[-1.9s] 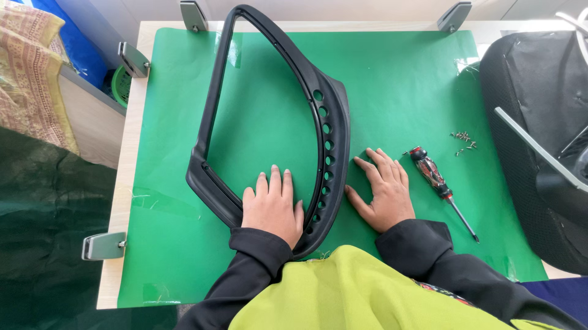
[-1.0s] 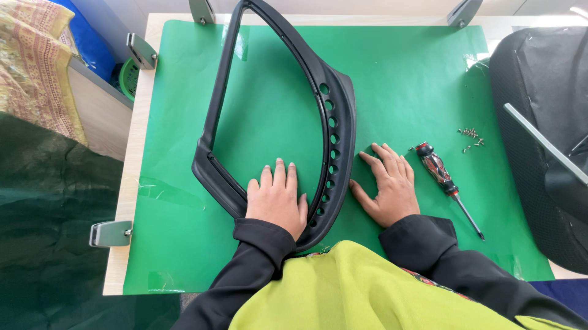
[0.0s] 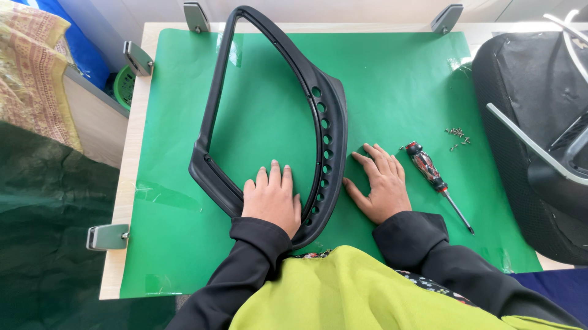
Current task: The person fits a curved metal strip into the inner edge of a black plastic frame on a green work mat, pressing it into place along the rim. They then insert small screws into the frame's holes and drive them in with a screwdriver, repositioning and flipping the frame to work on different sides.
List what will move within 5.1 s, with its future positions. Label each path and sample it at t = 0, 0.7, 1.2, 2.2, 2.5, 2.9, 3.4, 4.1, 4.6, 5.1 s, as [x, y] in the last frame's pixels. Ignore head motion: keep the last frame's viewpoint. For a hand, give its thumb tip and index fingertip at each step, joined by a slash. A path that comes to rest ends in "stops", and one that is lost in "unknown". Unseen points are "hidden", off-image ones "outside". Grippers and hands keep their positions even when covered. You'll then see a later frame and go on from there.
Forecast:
black plastic armrest frame: [335, 134] [334, 134] [346, 134] [351, 134] [350, 137] [351, 137] [353, 142] [354, 141] [354, 139] [357, 135]
curved gray metal strip: [547, 159] [547, 159] [547, 159] [547, 159] [547, 159] [547, 159] [547, 159] [547, 159] [547, 159] outside
red and black screwdriver: [437, 182] [437, 182] [437, 182] [422, 169] [418, 172] [420, 171] [422, 173] [419, 172] [412, 176] [412, 176]
left hand: [295, 197]/[284, 166] [280, 188]/[262, 208] [311, 191]/[299, 208] [323, 204]/[302, 220] [323, 205]/[303, 221] [344, 249]/[315, 231] [355, 247]/[311, 229] [364, 248]/[328, 228] [382, 243]/[340, 222] [386, 241]/[344, 220]
right hand: [347, 181]/[356, 152] [348, 184]/[358, 155] [373, 176]/[366, 155] [409, 171]/[422, 152] [396, 174]/[398, 154] [398, 167]/[400, 147] [402, 167]/[402, 146] [403, 174]/[404, 146] [429, 154]/[429, 141] [567, 127]/outside

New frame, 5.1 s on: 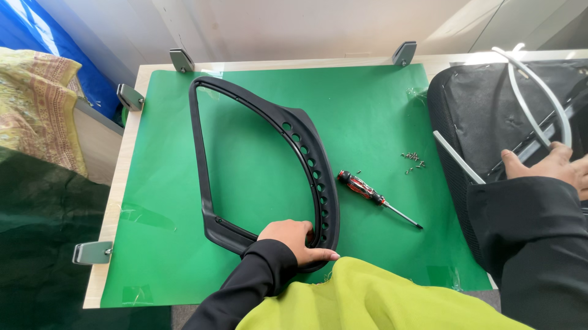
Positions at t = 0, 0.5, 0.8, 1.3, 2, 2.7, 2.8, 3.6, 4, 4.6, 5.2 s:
curved gray metal strip: [566, 133] [579, 117] [587, 94] outside outside [341, 208] [297, 222] [226, 238] [245, 238] [254, 246] [221, 259]
left hand: [336, 258]/[306, 238] [343, 254]/[306, 242] [348, 254]/[310, 239] [352, 253]/[312, 241] [350, 247]/[308, 243] [213, 209]/[213, 205] [178, 218]/[171, 208] [192, 224]/[195, 220] [206, 224]/[210, 219] [197, 229]/[217, 223] [203, 237]/[217, 217]
right hand: [514, 158]/[567, 146] [540, 141]/[555, 134] [546, 124]/[549, 112] [537, 102]/[527, 87] [509, 115]/[496, 114] [395, 173]/[394, 168] [374, 186]/[373, 180] [333, 196]/[333, 186] [324, 195]/[325, 187] [322, 198]/[323, 192] [313, 191]/[312, 186]

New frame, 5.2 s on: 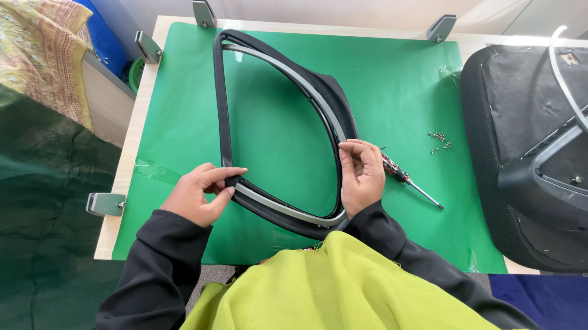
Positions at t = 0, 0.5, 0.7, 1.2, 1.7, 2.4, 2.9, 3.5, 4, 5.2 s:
curved gray metal strip: [341, 136] [336, 135] [337, 138] [335, 136] [335, 135] [337, 137] [342, 139] [341, 140] [324, 130] [331, 133]
left hand: [228, 189]/[243, 171] [240, 189]/[244, 176] [240, 189]/[242, 173] [237, 184]/[238, 172] [235, 178]/[236, 171] [243, 181]/[246, 179] [250, 186]/[260, 186] [246, 182]/[261, 185] [228, 213]/[248, 176] [250, 211]/[257, 177]
right hand: [343, 152]/[342, 147] [328, 169]/[326, 158] [285, 207]/[278, 195] [272, 208]/[258, 193] [278, 205]/[257, 193] [274, 201]/[260, 192] [277, 200]/[269, 206] [279, 205]/[272, 191] [294, 249]/[287, 197] [300, 209]/[291, 196]

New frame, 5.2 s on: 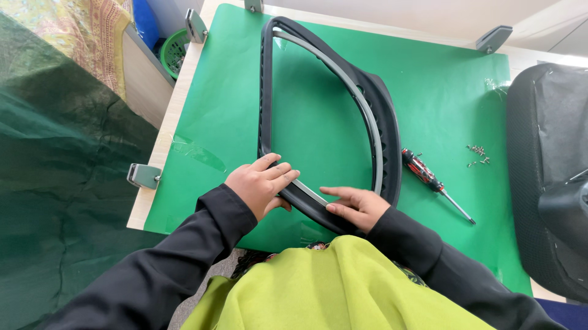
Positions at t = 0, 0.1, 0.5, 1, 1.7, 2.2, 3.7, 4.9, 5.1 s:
left hand: [283, 204]/[296, 171] [283, 205]/[296, 171] [284, 206]/[295, 171] [313, 233]/[311, 202] [315, 229]/[308, 201] [315, 230]/[309, 202] [311, 229]/[308, 202] [315, 233]/[308, 205] [325, 238]/[305, 211]
right hand: [333, 208]/[324, 194] [329, 210]/[320, 203] [328, 210]/[322, 209] [326, 213]/[324, 210] [376, 198]/[417, 172] [371, 206]/[391, 179] [369, 176]/[377, 149] [380, 171]/[378, 158] [369, 180]/[377, 160]

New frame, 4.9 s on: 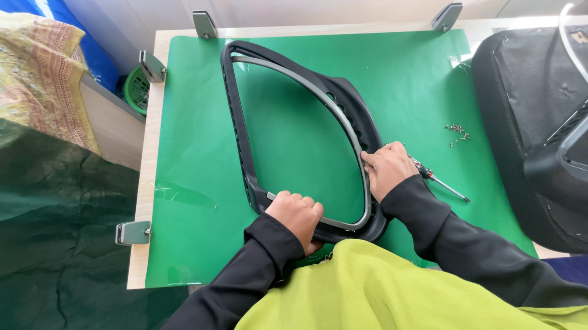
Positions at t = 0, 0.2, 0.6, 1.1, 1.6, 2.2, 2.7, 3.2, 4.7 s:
black plastic armrest frame: [367, 127] [366, 128] [367, 123] [367, 124] [371, 127] [307, 156] [301, 139] stops
curved gray metal strip: [355, 139] [354, 140] [353, 137] [352, 138] [358, 140] [324, 102] [325, 101] [306, 85] [356, 150]
left hand: [320, 245]/[307, 219] [331, 248]/[305, 226] [371, 226]/[343, 226] [373, 217]/[357, 210] [377, 220]/[363, 215] [374, 218]/[360, 210] [376, 216]/[360, 211] [375, 216]/[359, 211] [362, 211]/[357, 212]
right hand: [368, 168]/[364, 156] [360, 180]/[363, 158] [362, 188]/[365, 165] [366, 191]/[365, 166] [361, 169]/[371, 156] [311, 105]/[305, 84] [296, 66]/[291, 51] [286, 78]/[279, 67] [264, 61]/[238, 41]

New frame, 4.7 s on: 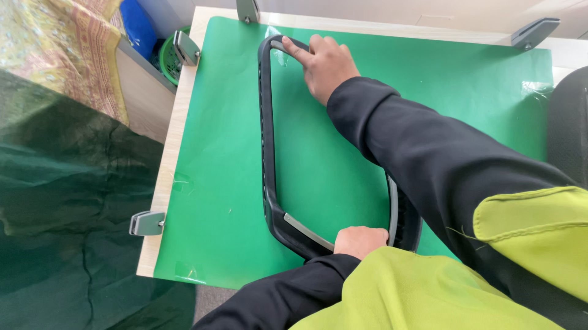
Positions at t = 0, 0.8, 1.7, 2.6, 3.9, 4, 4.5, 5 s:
black plastic armrest frame: [331, 156] [400, 128] [407, 155] [413, 169] [410, 166] stops
curved gray metal strip: [391, 185] [387, 161] [390, 165] [396, 175] [393, 170] stops
left hand: [383, 249]/[377, 247] [400, 263]/[383, 250] [388, 262]/[383, 251] [409, 202]/[390, 200] [397, 148]/[388, 152] [397, 147]/[389, 149] [365, 98]/[361, 101] [326, 66]/[326, 71]
right hand: [309, 67]/[284, 42] [370, 174]/[377, 142] [389, 192]/[390, 168] [401, 213]/[427, 186] [395, 223]/[412, 195] [395, 223]/[411, 195] [396, 221]/[413, 193] [398, 219]/[412, 191]

